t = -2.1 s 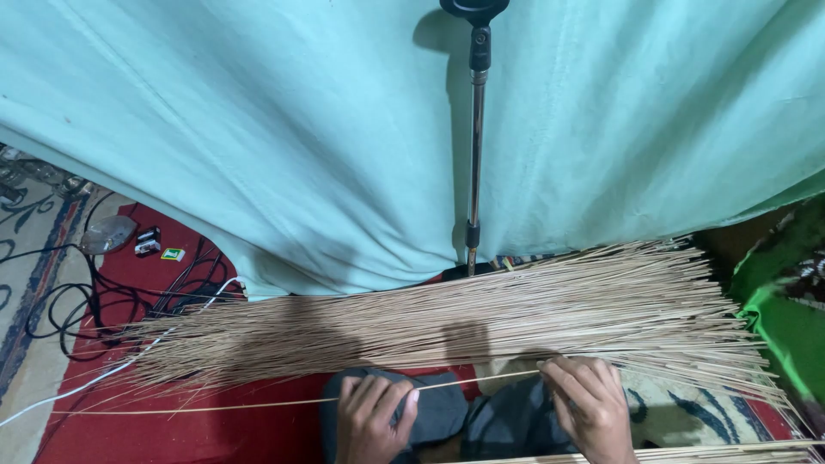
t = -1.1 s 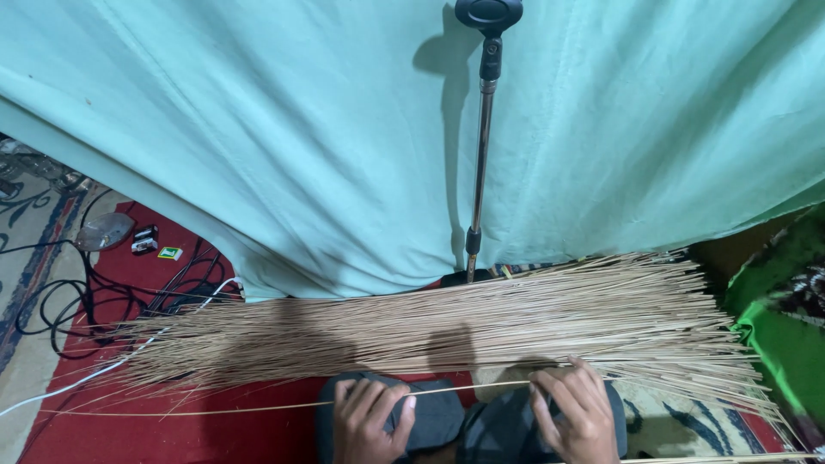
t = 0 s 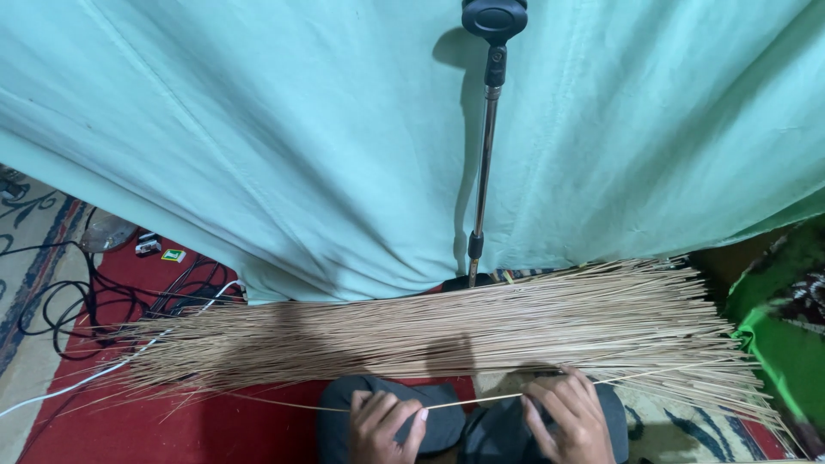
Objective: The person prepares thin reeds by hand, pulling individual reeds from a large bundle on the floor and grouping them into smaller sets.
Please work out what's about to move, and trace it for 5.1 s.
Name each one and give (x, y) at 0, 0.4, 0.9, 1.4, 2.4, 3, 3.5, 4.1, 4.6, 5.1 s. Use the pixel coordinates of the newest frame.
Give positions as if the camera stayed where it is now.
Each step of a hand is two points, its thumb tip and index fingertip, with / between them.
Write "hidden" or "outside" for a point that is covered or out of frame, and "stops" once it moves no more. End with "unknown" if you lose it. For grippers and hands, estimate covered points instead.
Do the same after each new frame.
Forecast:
thin tan reed: (433, 406) (478, 415) (509, 400) (511, 411) (499, 407) (481, 424) (450, 411) (478, 396) (503, 414) (486, 405)
left hand: (424, 404)/(421, 410) (458, 415)/(451, 416) (422, 408)/(422, 412) (437, 411)/(439, 415) (387, 403)/(393, 410) (415, 421)/(421, 423) (362, 413)/(367, 413) (319, 404)/(319, 399) (394, 412)/(400, 415) (357, 419)/(359, 410)
right hand: (523, 400)/(523, 392) (479, 418)/(480, 414) (514, 407)/(514, 397) (484, 415)/(486, 407) (476, 410)/(475, 402) (439, 428)/(439, 417) (453, 419)/(453, 407) (494, 406)/(492, 392) (477, 419)/(475, 407) (495, 414)/(494, 402)

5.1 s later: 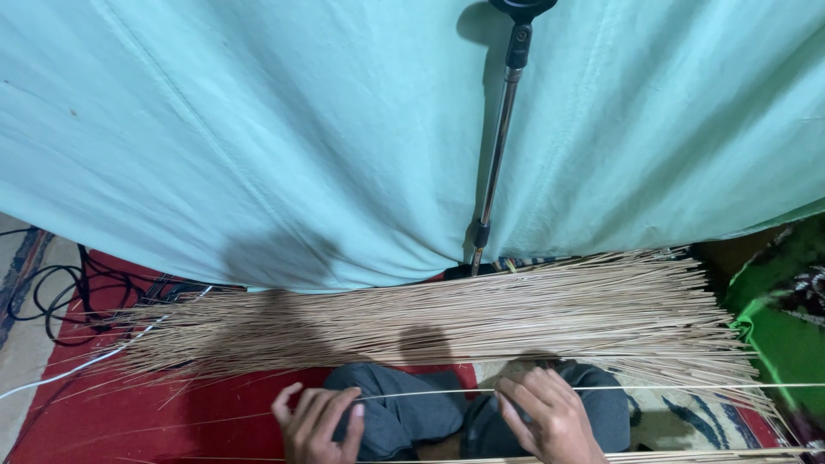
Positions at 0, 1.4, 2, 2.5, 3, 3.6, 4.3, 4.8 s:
thin tan reed: (487, 389) (387, 412) (415, 441) (428, 445) (433, 446) (430, 450) hidden hidden
left hand: (357, 403)/(359, 394) (382, 411)/(383, 413) (339, 440)/(337, 446) (328, 450)/(329, 451) (325, 451)/(326, 453) (337, 403)/(338, 397) (402, 318)/(406, 311) (402, 305)/(404, 299)
right hand: (496, 398)/(495, 386) (520, 414)/(515, 403) (607, 451)/(595, 450) (621, 455)/(611, 451) (636, 453)/(626, 444) (607, 414)/(603, 405) (483, 310)/(476, 305) (482, 308)/(475, 297)

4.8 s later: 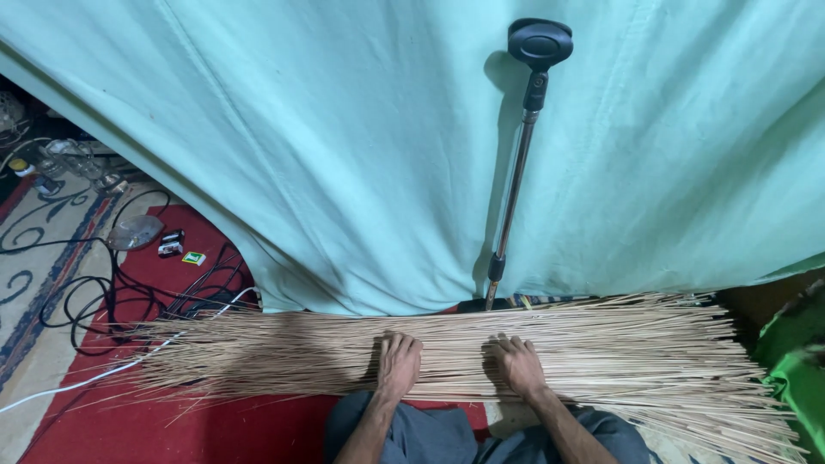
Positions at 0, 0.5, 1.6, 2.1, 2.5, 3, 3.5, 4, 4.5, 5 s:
thin tan reed: hidden hidden (517, 382) (514, 416) (514, 419) (519, 422) (522, 416) (527, 426) (536, 435) (532, 443)
left hand: (417, 351)/(419, 345) (414, 348)/(423, 343) (314, 411)/(309, 408) (282, 420)/(285, 411) (293, 401)/(290, 400) (318, 403)/(315, 394) (315, 413)/(318, 401) (355, 427)/(375, 411) (355, 421)/(368, 407) (444, 444)/(448, 432)
right hand: (500, 359)/(493, 347) (500, 357)/(494, 341) (537, 398)/(526, 374) (531, 427)/(520, 407) (530, 433)/(517, 410) (539, 434)/(527, 414) (552, 432)/(542, 412) (537, 441)/(527, 418) (497, 444)/(497, 427) (466, 451)/(464, 434)

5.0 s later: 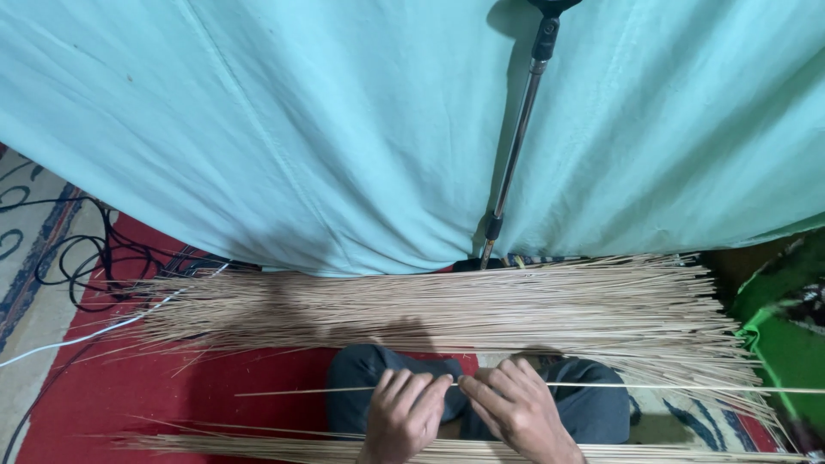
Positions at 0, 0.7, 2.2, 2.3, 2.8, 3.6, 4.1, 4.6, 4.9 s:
thin tan reed: (528, 384) (494, 381) (354, 385) (352, 394) (336, 386) (309, 395) (316, 397) (354, 397) (388, 393)
left hand: (444, 386)/(448, 376) (456, 387)/(455, 373) (444, 386)/(444, 373) (467, 394)/(464, 382) (438, 392)/(436, 389) (472, 406)/(467, 395) (428, 395)/(427, 397) (459, 399)/(456, 400) (406, 398)/(410, 390)
right hand: (465, 392)/(463, 378) (488, 391)/(487, 378) (509, 393)/(507, 382) (496, 400)/(493, 389) (510, 405)/(506, 391) (486, 410)/(485, 399) (514, 405)/(511, 391) (487, 410)/(480, 396) (531, 399)/(529, 388)

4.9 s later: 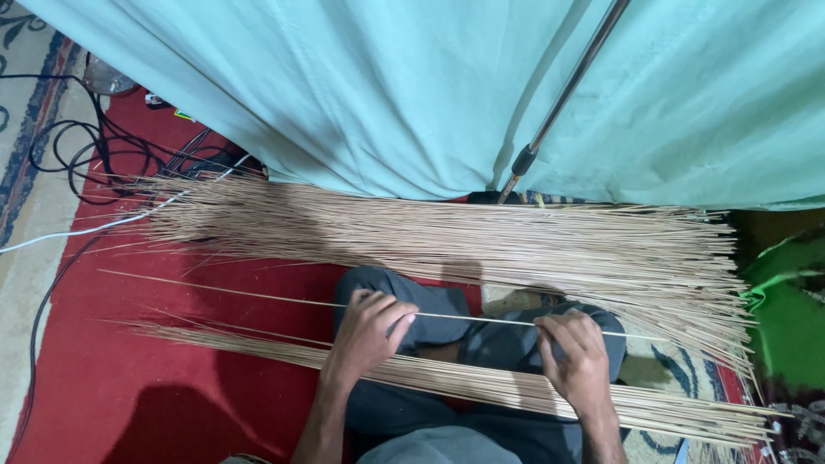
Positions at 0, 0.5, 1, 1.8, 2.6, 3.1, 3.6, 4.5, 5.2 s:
thin tan reed: (393, 312) (437, 330) (467, 327) (524, 351) (464, 354) (459, 365) hidden hidden hidden
left hand: (411, 318)/(415, 311) (451, 331)/(454, 332) (392, 319)/(394, 316) (384, 327)/(388, 322) (306, 333)/(306, 330) (292, 338)/(291, 330) (288, 336)/(295, 328) (416, 250)/(420, 241) (416, 254)/(421, 245)
right hand: (537, 333)/(538, 323) (492, 346)/(490, 334) (538, 348)/(541, 335) (521, 357)/(521, 352) (619, 387)/(615, 378) (620, 392)/(615, 381) (615, 390)/(611, 377) (500, 255)/(495, 245) (505, 259)/(498, 258)

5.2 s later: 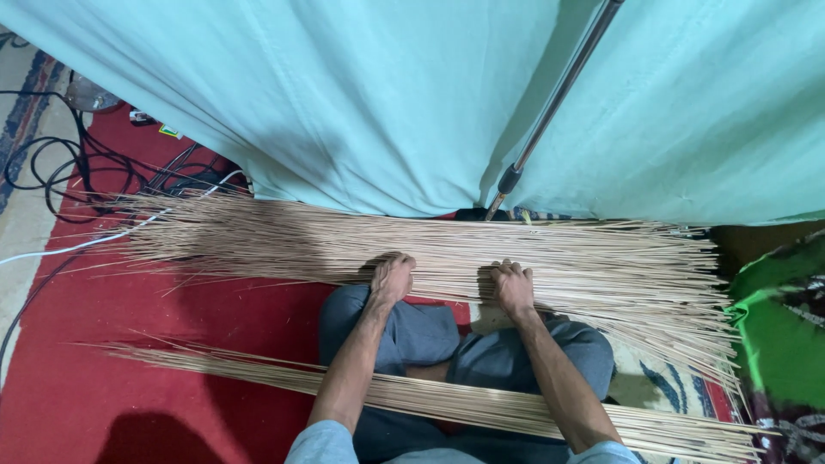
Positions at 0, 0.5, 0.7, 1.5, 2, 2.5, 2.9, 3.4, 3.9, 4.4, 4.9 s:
thin tan reed: hidden hidden hidden hidden hidden hidden (531, 256) (501, 339) (505, 382) (506, 385) (497, 368)
left hand: (410, 276)/(415, 267) (404, 271)/(410, 263) (400, 271)/(409, 267) (407, 284)/(412, 283) (412, 283)/(417, 278) (414, 270)/(417, 267) (375, 258)/(377, 251) (230, 317)/(244, 314) (254, 333)/(275, 330) (406, 372)/(413, 361) (353, 360)/(359, 349)
right hand: (500, 280)/(493, 279) (502, 282)/(493, 275) (488, 285)/(486, 278) (472, 305)/(470, 295) (490, 293)/(488, 293) (503, 281)/(493, 281) (550, 260)/(541, 257) (572, 358)/(566, 340) (467, 386)/(463, 366) (446, 393)/(444, 371) (512, 376)/(511, 369)

